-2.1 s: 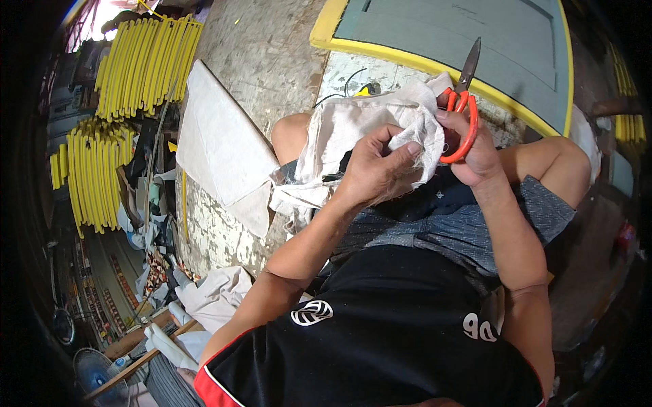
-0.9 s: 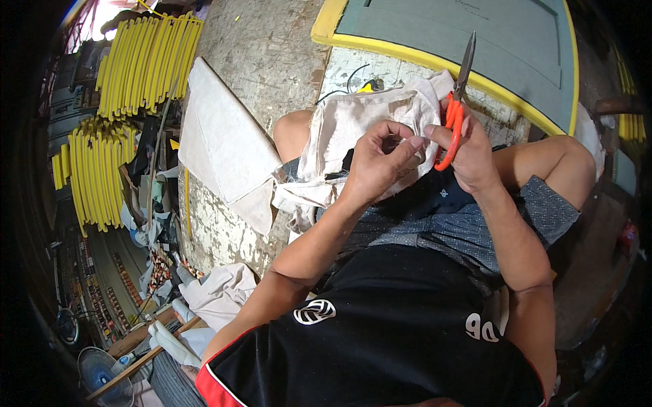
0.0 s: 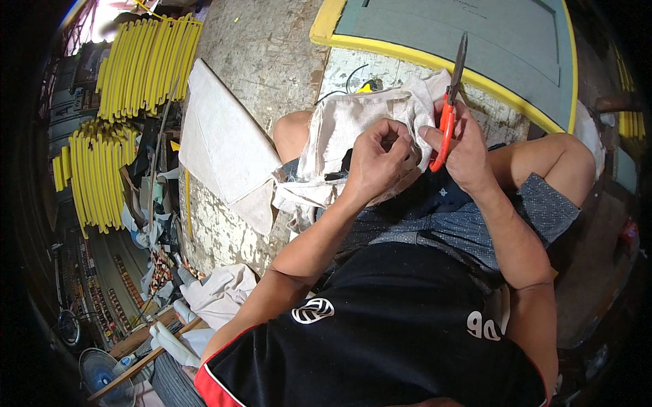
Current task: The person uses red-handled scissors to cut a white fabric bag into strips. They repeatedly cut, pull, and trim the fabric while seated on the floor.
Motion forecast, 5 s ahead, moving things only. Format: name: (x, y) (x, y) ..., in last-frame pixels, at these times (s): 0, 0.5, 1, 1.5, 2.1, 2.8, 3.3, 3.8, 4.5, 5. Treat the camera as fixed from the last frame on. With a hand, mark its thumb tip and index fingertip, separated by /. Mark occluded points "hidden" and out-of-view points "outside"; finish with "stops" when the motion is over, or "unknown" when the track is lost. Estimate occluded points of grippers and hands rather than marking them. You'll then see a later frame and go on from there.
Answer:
red-handled scissors: (450, 106) (444, 110) (447, 108) (453, 101) (450, 102) (445, 106) (484, 170) (462, 216) stops
white fabric bag: (351, 127) (352, 125) (352, 125) (350, 123) (348, 123) (347, 122) (357, 124) (366, 121) stops
left hand: (407, 137)/(406, 140) (405, 132)/(406, 135) (412, 135)/(410, 135) (407, 127)/(408, 126) (408, 125)/(410, 124) (404, 124)/(406, 123) (414, 129)/(417, 130) (421, 138)/(426, 135) (424, 142)/(427, 140) (428, 143)/(429, 144)
right hand: (422, 129)/(430, 112) (419, 131)/(430, 111) (424, 129)/(430, 109) (426, 125)/(436, 99) (425, 124)/(433, 98) (423, 129)/(432, 110) (464, 190)/(459, 171) (463, 226)/(450, 243) (455, 225)/(451, 240) (448, 227)/(454, 235)

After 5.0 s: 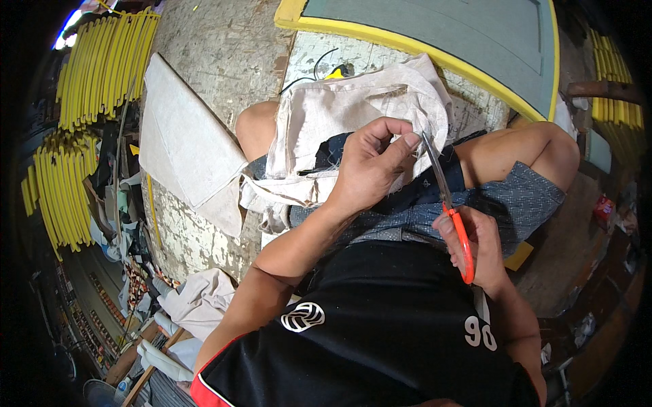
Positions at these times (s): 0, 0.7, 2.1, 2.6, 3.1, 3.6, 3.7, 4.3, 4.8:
red-handled scissors: (450, 210) (473, 138) (454, 223) (450, 221) (449, 219) (488, 200) (494, 167) (477, 144) (463, 219)
white fabric bag: (344, 115) (353, 117) (349, 118) (348, 119) (347, 120) (348, 118) (355, 117) stops
left hand: (413, 135)/(414, 136) (420, 157)/(420, 155) (416, 141)/(418, 141) (417, 142)/(418, 142) (418, 142)/(418, 143) (409, 141)/(408, 140) (417, 148)/(417, 148) (422, 158)/(423, 157) (425, 145)/(424, 146)
right hand: (437, 223)/(442, 230) (438, 160)/(452, 140) (450, 238)/(444, 245) (446, 231)/(440, 245) (441, 230)/(442, 245) (459, 215)/(467, 206) (454, 187)/(468, 175) (441, 160)/(448, 143) (458, 232)/(447, 233)

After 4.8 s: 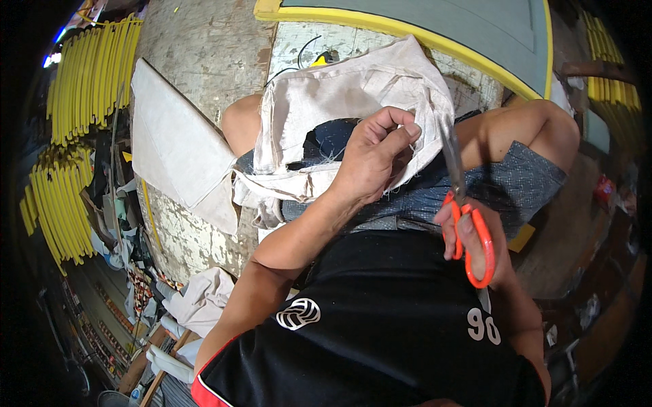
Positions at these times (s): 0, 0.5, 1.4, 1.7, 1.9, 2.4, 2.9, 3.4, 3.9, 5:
red-handled scissors: (459, 202) (449, 210) (448, 210) (447, 207) (446, 205) (447, 204) (473, 127) (468, 125) (472, 120) (459, 127)
left hand: (415, 126)/(414, 128) (415, 126)/(414, 128) (415, 128)/(415, 128) (413, 130)/(413, 129) (413, 130)/(413, 128) (415, 129)/(414, 130) (416, 139)/(417, 140) (418, 140)/(420, 143) (421, 135)/(423, 137) (425, 148)/(425, 150)
right hand: (455, 217)/(443, 218) (444, 221)/(436, 233) (445, 218)/(435, 234) (441, 215)/(433, 232) (439, 213)/(432, 231) (441, 211)/(435, 230) (436, 151)/(453, 134) (435, 146)/(445, 123) (447, 140)/(454, 121) (440, 148)/(443, 131)

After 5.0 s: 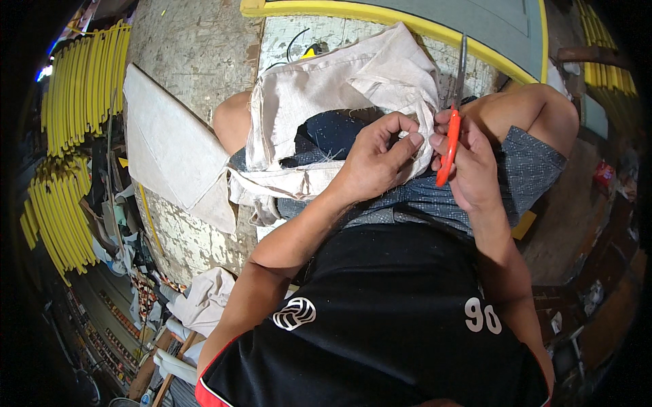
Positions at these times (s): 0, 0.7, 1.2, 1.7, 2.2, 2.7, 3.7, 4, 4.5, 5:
red-handled scissors: (454, 114) (457, 105) (481, 157) (452, 202) (455, 202) (454, 201) (452, 197) (493, 165) (468, 127) (469, 120)
left hand: (419, 137)/(419, 139) (412, 122)/(420, 123) (409, 116)/(416, 117) (410, 119)/(415, 115) (410, 121)/(414, 115) (414, 124)/(415, 124) (409, 123)/(413, 122) (412, 128)/(416, 128) (420, 140)/(422, 142) (420, 142)/(420, 143)
right hand: (435, 137)/(437, 118) (434, 124)/(439, 103) (477, 171)/(458, 160) (465, 208)/(437, 225) (464, 205)/(438, 227) (452, 209)/(442, 226) (442, 212)/(448, 222) (457, 185)/(463, 178) (438, 146)/(449, 129) (439, 146)/(444, 126)

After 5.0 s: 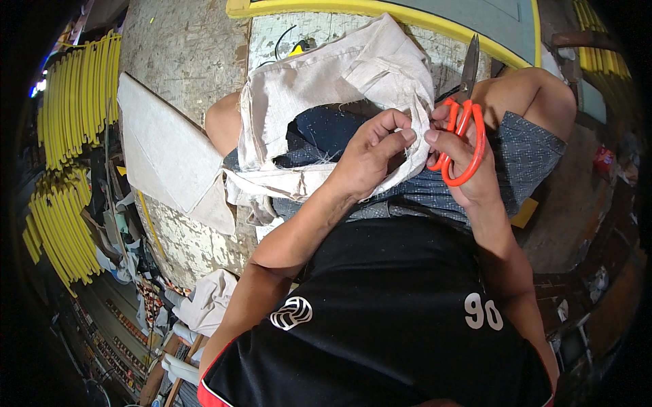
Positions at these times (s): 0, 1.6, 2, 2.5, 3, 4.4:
red-handled scissors: (461, 107) (464, 96) (481, 115) (455, 202) (454, 199) (475, 119)
left hand: (411, 132)/(412, 133) (408, 124)/(413, 120) (411, 118)/(416, 116) (411, 122)/(415, 119) (413, 125)/(413, 124) (408, 127)/(408, 127)
right hand: (432, 135)/(436, 114) (430, 123)/(436, 108) (451, 133)/(452, 129) (454, 212)/(445, 233) (452, 207)/(445, 229) (445, 135)/(456, 121)

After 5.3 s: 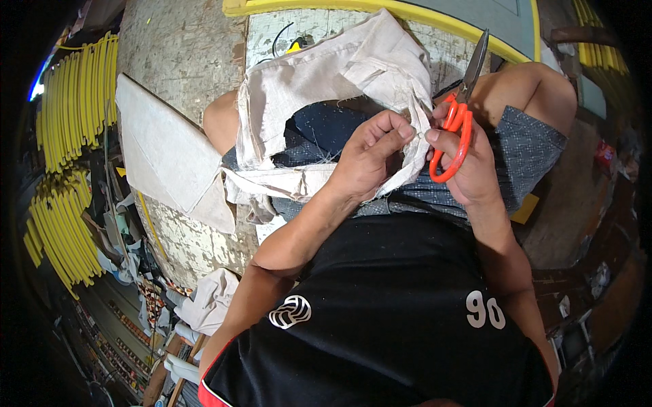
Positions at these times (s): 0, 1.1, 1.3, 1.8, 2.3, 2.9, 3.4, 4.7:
red-handled scissors: (459, 105) (454, 105) (455, 102) (457, 171) (450, 188) (450, 187) (448, 186) (501, 151)
white fabric bag: (328, 86) (327, 86) (326, 86) (324, 86) (323, 86) (324, 87) (324, 87) (314, 89)
left hand: (406, 127)/(411, 133) (409, 132)/(404, 146) (403, 132)/(405, 141) (406, 116)/(406, 119) (407, 111)/(404, 112) (407, 115)/(405, 114) (410, 118)/(407, 117) (378, 95)/(380, 95)
right hand: (430, 133)/(435, 112) (426, 136)/(431, 114) (425, 135)/(430, 114) (448, 202)/(438, 184) (449, 209)/(437, 211) (446, 207)/(440, 211) (440, 206)/(439, 206) (490, 171)/(481, 161)

